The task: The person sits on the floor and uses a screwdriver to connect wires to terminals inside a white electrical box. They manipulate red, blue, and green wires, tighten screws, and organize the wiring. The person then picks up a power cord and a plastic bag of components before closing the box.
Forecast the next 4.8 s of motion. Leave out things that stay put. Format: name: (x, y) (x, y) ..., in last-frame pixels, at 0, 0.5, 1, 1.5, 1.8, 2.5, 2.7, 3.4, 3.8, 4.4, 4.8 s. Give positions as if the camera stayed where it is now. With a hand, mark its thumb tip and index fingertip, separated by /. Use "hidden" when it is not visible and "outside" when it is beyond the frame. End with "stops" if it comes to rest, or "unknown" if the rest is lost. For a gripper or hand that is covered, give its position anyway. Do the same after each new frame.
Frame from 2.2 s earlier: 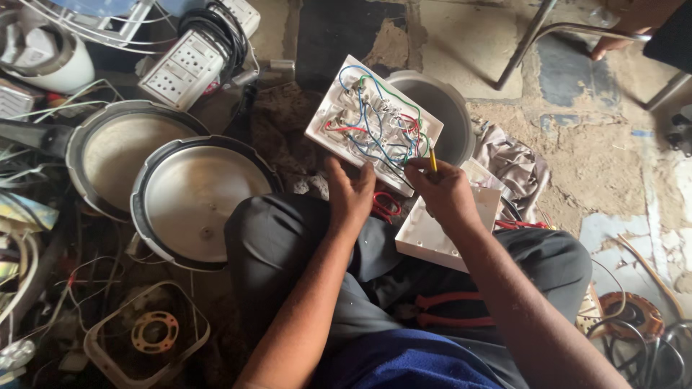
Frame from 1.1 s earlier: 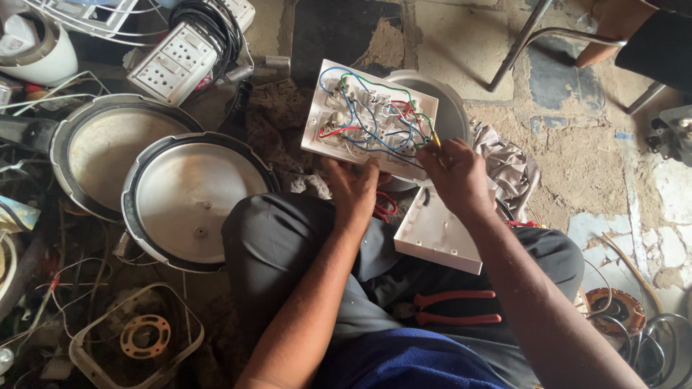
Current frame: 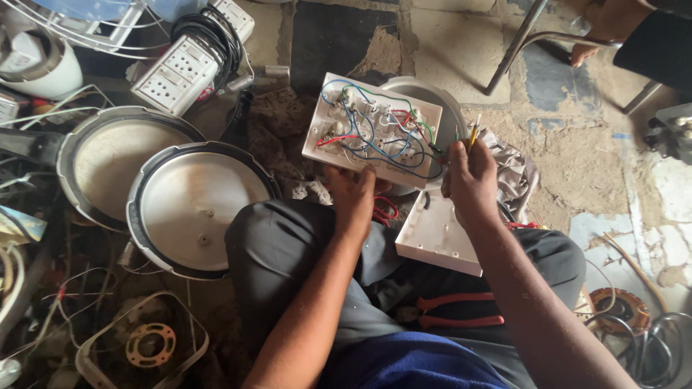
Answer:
yellow screwdriver: (474, 135) (432, 159) (447, 153) (442, 156) (410, 168) (411, 165) (408, 166) (411, 168) (416, 159) stops
left hand: (371, 168)/(347, 152) (379, 172)/(370, 165) (401, 167)/(379, 172) (373, 166)/(372, 158) (383, 179)/(382, 168) (389, 176)/(384, 178) (382, 161)/(368, 173) (349, 169)/(325, 155) (356, 168)/(365, 174) (364, 163)/(372, 171) (367, 164)/(376, 171)
right hand: (457, 146)/(451, 150) (421, 170)/(428, 172) (433, 165)/(431, 172) (430, 166)/(433, 166) (406, 180)/(412, 174) (404, 181)/(412, 174) (404, 181)/(411, 175) (402, 180)/(405, 170) (411, 172)/(416, 173) stops

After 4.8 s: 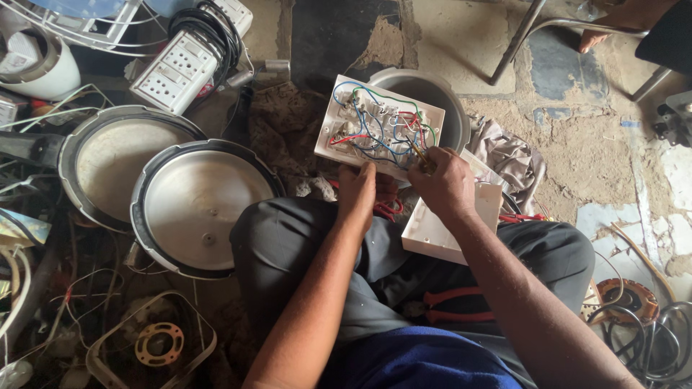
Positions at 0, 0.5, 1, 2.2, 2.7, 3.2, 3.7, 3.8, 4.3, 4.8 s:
yellow screwdriver: (421, 156) (419, 155) (421, 155) (427, 161) (480, 159) (452, 132) (432, 128) (431, 128) (429, 128) (424, 130)
left hand: (371, 161)/(380, 168) (374, 163)/(381, 167) (378, 165)/(383, 168) (378, 166)/(377, 175) (377, 169)/(377, 174) (402, 167)/(360, 147) (401, 164)/(360, 140) (402, 165)/(361, 141) (403, 165)/(362, 142) (403, 164)/(355, 145)
right hand: (414, 168)/(425, 167) (417, 168)/(430, 170) (414, 168)/(426, 170) (415, 170)/(432, 169) (488, 177)/(495, 167) (454, 134)/(460, 121) (432, 129)/(439, 98) (430, 128)/(439, 98) (423, 131)/(429, 98) (413, 136)/(418, 103)

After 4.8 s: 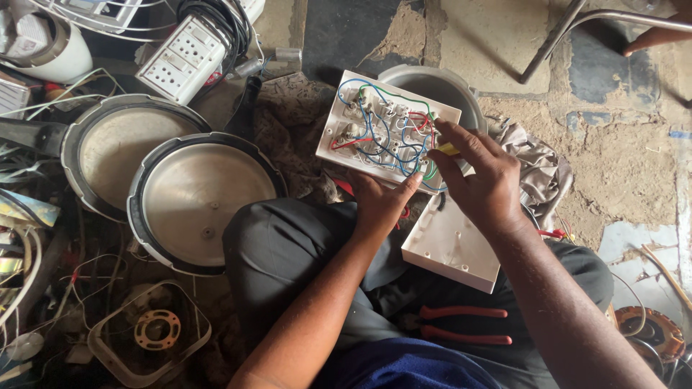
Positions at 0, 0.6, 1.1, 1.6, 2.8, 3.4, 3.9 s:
yellow screwdriver: (444, 149) (445, 145) (445, 144) (440, 146) (448, 143) (444, 163) hidden
left hand: (419, 176)/(369, 151) (419, 175)/(373, 149) (420, 176)/(374, 152) (421, 177)/(375, 149) (422, 177)/(378, 153) (400, 171)/(379, 163) (398, 172)/(377, 163)
right hand: (431, 153)/(440, 119) (431, 149)/(441, 113) (443, 142)/(449, 103) (432, 150)/(439, 114) (432, 153)/(451, 137) (460, 163)/(467, 159) (467, 166)/(477, 157)

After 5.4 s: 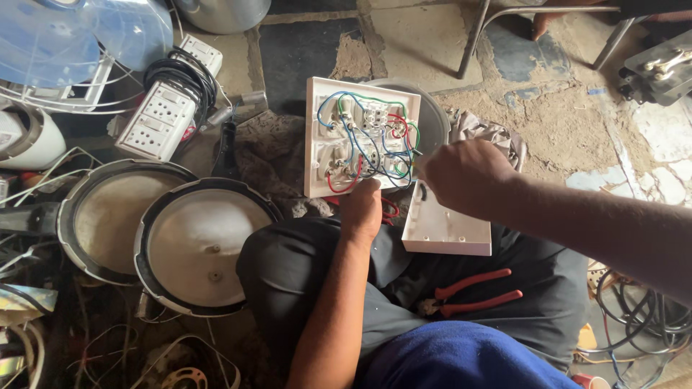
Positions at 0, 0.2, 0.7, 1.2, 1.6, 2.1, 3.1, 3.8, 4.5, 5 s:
yellow screwdriver: (419, 158) (423, 154) (421, 157) (426, 170) (429, 153) (427, 155) (407, 173) (471, 153) (481, 153) (481, 153)
black power cord: hidden hidden hidden hidden hidden hidden (427, 158) (441, 149) stops
left hand: (377, 182)/(377, 184) (381, 183)/(383, 186) (381, 180)/(383, 178) (384, 178)/(393, 168) (388, 181)/(394, 186) (386, 178)/(394, 178) (385, 188)/(382, 189) (377, 170)/(379, 150) (370, 171)/(370, 156) (366, 174)/(365, 156)
right hand: (434, 179)/(450, 181) (439, 173)/(440, 167) (422, 175)/(440, 176) (435, 172)/(424, 163) (443, 172)/(444, 165) (438, 177)/(445, 166) (410, 178)/(415, 175) (454, 163)/(444, 158) (459, 161)/(454, 159) (458, 163)/(453, 160)

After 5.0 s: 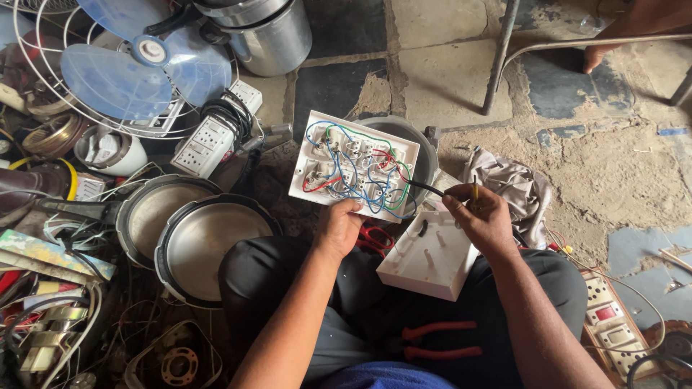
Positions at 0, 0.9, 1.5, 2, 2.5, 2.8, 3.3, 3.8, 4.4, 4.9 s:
yellow screwdriver: (475, 192) (422, 160) (424, 162) (426, 169) (418, 197) (416, 213) hidden hidden hidden (488, 176)
black power cord: (432, 190) hidden hidden hidden hidden hidden hidden (390, 209) stops
left hand: (358, 204)/(360, 188) (358, 204)/(367, 200) (356, 207)/(364, 191) (354, 206)/(365, 196) (355, 210)/(357, 195) (354, 210)/(353, 198) (351, 217)/(356, 213) (360, 216)/(360, 215) (365, 220)/(367, 218) (352, 214)/(356, 192)
right hand: (447, 200)/(446, 197) (406, 176)/(413, 175) (409, 184)/(406, 179) (409, 188)/(410, 181) (412, 190)/(394, 171) (412, 211)/(404, 174) (394, 227)/(372, 193) (381, 244)/(373, 203) (376, 255)/(363, 205) (506, 135)/(514, 113)

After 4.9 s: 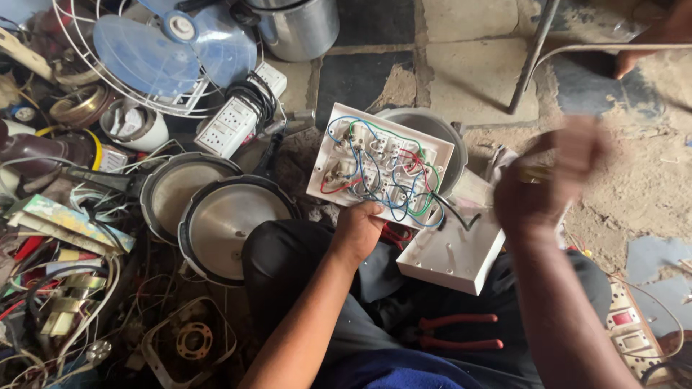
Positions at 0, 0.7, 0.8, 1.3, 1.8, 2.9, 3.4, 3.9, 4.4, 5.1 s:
yellow screwdriver: (530, 173) (461, 177) (461, 177) (463, 180) (459, 229) (443, 224) (433, 230) (437, 231) (443, 223) (454, 175)
right hand: (552, 132)/(565, 110) (464, 178)/(486, 130) (452, 183)/(455, 139) (467, 193)/(468, 141) (463, 225)/(443, 206) (451, 222)/(432, 204) (440, 228)/(421, 208) (447, 229)/(425, 209) (453, 217)/(433, 199) (466, 178)/(444, 158)

